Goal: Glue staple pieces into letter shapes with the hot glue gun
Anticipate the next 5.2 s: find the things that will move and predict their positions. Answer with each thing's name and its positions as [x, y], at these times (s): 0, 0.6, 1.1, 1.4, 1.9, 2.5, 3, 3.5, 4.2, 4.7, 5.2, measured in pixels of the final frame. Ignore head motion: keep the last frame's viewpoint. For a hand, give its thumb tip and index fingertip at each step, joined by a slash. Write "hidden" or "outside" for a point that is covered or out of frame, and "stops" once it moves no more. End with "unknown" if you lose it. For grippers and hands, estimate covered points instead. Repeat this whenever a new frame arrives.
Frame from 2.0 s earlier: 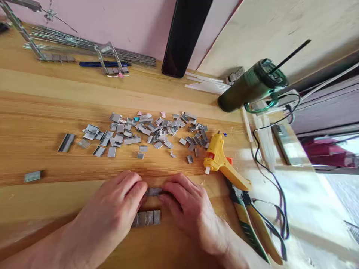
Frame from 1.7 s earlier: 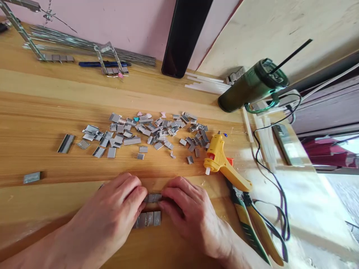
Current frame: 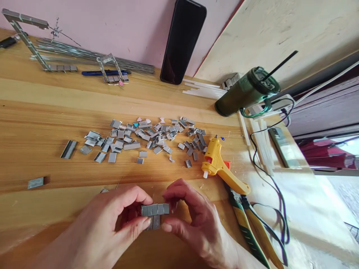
short glued staple strip: [155, 209] [156, 215] [155, 218] [156, 218] [150, 198] [146, 186] [143, 184] [143, 184] [143, 184] [134, 174] [129, 177]
left hand: [143, 212]/[148, 216] [144, 216]/[150, 222] [144, 216]/[150, 223] [143, 216]/[149, 225] [139, 198]/[147, 199] [135, 183]/[143, 181] [131, 179]/[135, 174] unknown
right hand: [161, 224]/[164, 200] [160, 222]/[156, 215] [159, 222]/[155, 218] [158, 223]/[155, 220] [161, 226]/[160, 185] [168, 198]/[162, 188] [170, 197]/[165, 191] [156, 253]/[161, 258] [168, 208]/[162, 212] [166, 196]/[175, 211] [155, 184]/[168, 188]

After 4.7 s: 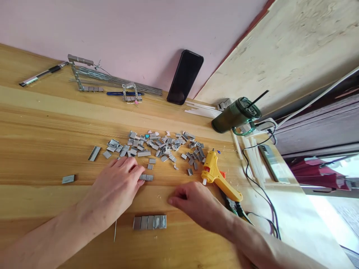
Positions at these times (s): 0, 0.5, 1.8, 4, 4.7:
left hand: [140, 174]/[142, 175] [141, 165]/[141, 167] [146, 171]/[143, 172] [134, 169]/[144, 171] [134, 160]/[137, 164]
right hand: [171, 199]/[180, 212] [162, 188]/[174, 191] [164, 194]/[171, 196] [168, 195]/[148, 192] [165, 204]/[163, 211]

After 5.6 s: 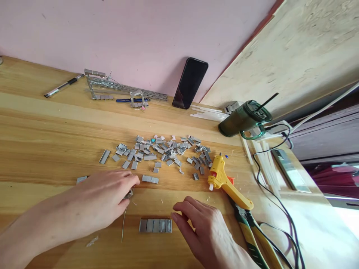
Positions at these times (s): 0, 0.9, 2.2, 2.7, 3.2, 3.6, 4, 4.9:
short glued staple strip: [130, 209] [164, 208] [169, 211] [167, 215] [167, 221] [170, 222] [173, 227] [170, 226]
right hand: [177, 210]/[173, 217] [166, 222]/[168, 224] [167, 215]/[169, 218] [167, 219]/[170, 224] [165, 228]/[166, 230] [168, 233]/[169, 232] [168, 233]/[167, 238] [165, 228]/[158, 230]

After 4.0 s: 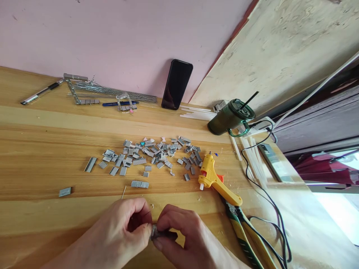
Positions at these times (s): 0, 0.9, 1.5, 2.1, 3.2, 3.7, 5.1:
short glued staple strip: [163, 233] [160, 232] [166, 228] [165, 227] [163, 227] [157, 210] [166, 199]
small dried glue scrap: hidden hidden [124, 158] [114, 124] stops
left hand: [152, 224]/[145, 231] [163, 216]/[145, 233] [124, 155]/[122, 163] [147, 207]/[139, 207] [159, 210]/[153, 221] [149, 216]/[156, 207] [120, 161]/[121, 164]
right hand: [158, 240]/[156, 245] [155, 235]/[148, 238] [160, 228]/[157, 236] [155, 229]/[156, 235] [163, 211]/[153, 224] [158, 215]/[155, 210] [174, 201]/[167, 196]

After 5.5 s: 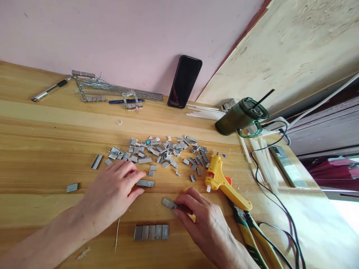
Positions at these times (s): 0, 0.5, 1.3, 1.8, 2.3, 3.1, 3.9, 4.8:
short glued staple strip: [145, 183] [147, 182] [146, 188] [148, 189] [150, 197] [155, 196] [154, 196] [144, 185]
short glued staple strip: [171, 205] [171, 204] [170, 204] [169, 204] [170, 199] [160, 198] [159, 196] [165, 198]
left hand: [138, 184]/[143, 178] [145, 182]/[146, 186] [149, 188]/[146, 190] [150, 193]/[149, 192] [143, 196]/[152, 195] [147, 191]/[155, 194] [148, 192]/[153, 193] [143, 185]/[143, 186]
right hand: [178, 208]/[175, 208] [177, 209]/[172, 208] [176, 208]/[170, 206] [175, 207]/[169, 206] [179, 198]/[169, 197] [165, 202]/[162, 198] [165, 200]/[161, 200] [167, 200]/[163, 199]

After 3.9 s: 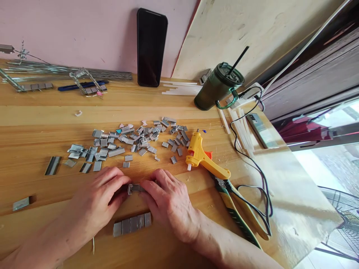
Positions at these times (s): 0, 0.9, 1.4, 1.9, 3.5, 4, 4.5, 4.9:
short glued staple strip: [130, 189] [110, 182] [91, 170] hidden hidden [98, 175] [94, 185] [112, 184]
small staple piece: [126, 164] [126, 164] [126, 164] [126, 164] [126, 164] [133, 169] [130, 170] [137, 169]
small staple piece: [128, 158] [128, 158] [128, 158] [128, 158] [128, 158] [135, 166] hidden hidden
left hand: [125, 186]/[132, 186] [113, 182]/[114, 183] [87, 175]/[88, 176] unknown
right hand: [146, 189]/[141, 190] [145, 189]/[141, 190] [149, 187]/[144, 186] [150, 188]/[145, 188] [143, 166]/[136, 166] [142, 166]/[141, 167] [138, 169]/[137, 167] [143, 167]/[139, 169]

